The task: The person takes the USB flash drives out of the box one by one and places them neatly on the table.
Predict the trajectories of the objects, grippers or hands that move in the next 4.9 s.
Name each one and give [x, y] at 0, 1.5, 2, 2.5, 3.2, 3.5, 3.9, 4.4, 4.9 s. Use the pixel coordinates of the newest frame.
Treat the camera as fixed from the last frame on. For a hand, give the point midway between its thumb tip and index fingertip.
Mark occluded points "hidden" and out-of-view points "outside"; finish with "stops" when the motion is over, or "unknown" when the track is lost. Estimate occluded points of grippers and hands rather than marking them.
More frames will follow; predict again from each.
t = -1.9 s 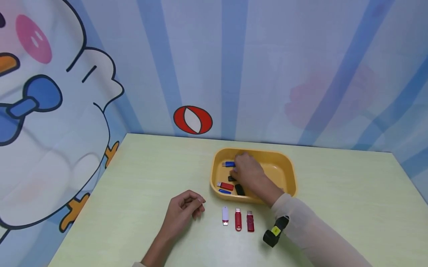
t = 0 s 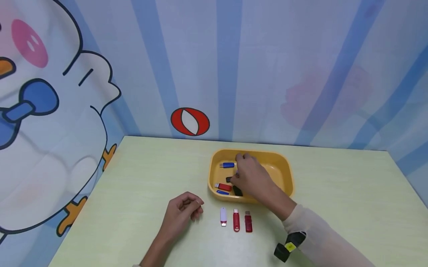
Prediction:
white USB flash drive: hidden [250, 178] [253, 184] [260, 189] [267, 200] [268, 204] [268, 211] [264, 219] [262, 220]
right hand: [233, 167] [242, 176] [246, 180] [251, 186] [257, 195] [259, 200] [259, 206] [256, 214] [253, 215]

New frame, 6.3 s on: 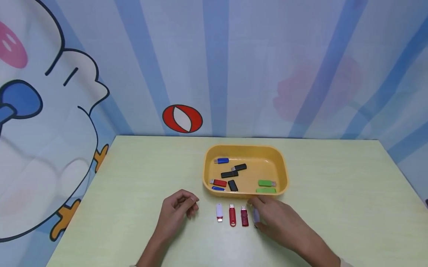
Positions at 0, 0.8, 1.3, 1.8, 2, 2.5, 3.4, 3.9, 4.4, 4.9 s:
right hand: [249, 210] [249, 206] [261, 190] [265, 181] [262, 177] [259, 177] [258, 180] [258, 178] stops

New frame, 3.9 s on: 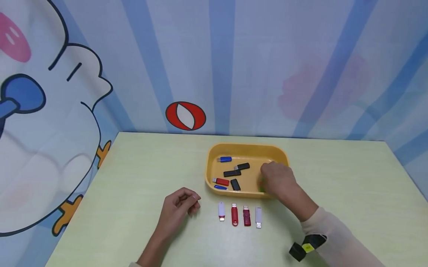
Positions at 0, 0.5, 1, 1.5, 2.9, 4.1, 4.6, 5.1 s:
green USB flash drive with clear cap: hidden hidden hidden hidden [274, 181] [277, 210] [275, 215] [274, 215]
right hand: [261, 178] [258, 175] [259, 175] [259, 176] [263, 183] [266, 211] [264, 216] [264, 217]

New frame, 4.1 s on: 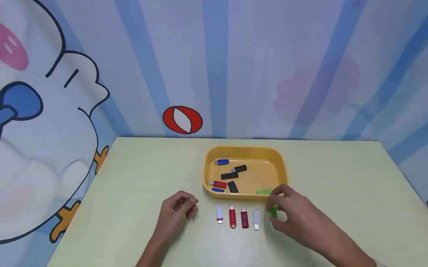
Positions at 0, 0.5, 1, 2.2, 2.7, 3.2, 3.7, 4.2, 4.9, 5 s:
green USB flash drive with clear cap: [274, 211] [272, 216] [272, 216] [270, 221] [269, 221] stops
right hand: [263, 212] [262, 217] [262, 218] [259, 222] [259, 221] [259, 220] [259, 218] [259, 208] [258, 187] [258, 186]

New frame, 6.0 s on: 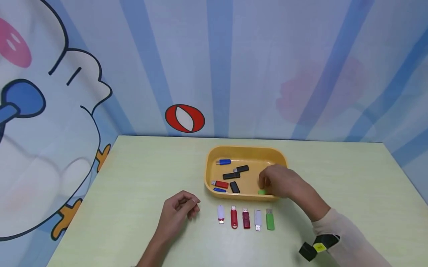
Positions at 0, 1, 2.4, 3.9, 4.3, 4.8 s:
light green USB flash drive: [263, 192] [260, 180] [267, 178] [288, 200] [289, 207] [283, 210]
right hand: [258, 187] [256, 179] [258, 175] [278, 197] [278, 203] [274, 206]

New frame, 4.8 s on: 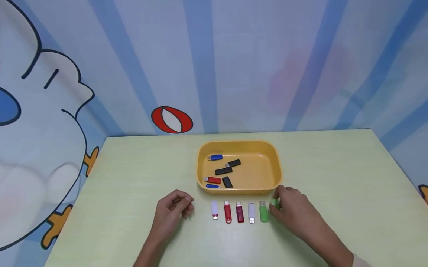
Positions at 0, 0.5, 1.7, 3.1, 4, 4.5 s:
light green USB flash drive: [275, 203] [275, 205] [275, 216] [275, 216] hidden hidden
left hand: [193, 194] [193, 194] [193, 194] [195, 193] [205, 166] [213, 158]
right hand: [267, 199] [268, 201] [274, 185] [256, 169] [256, 172] [254, 174]

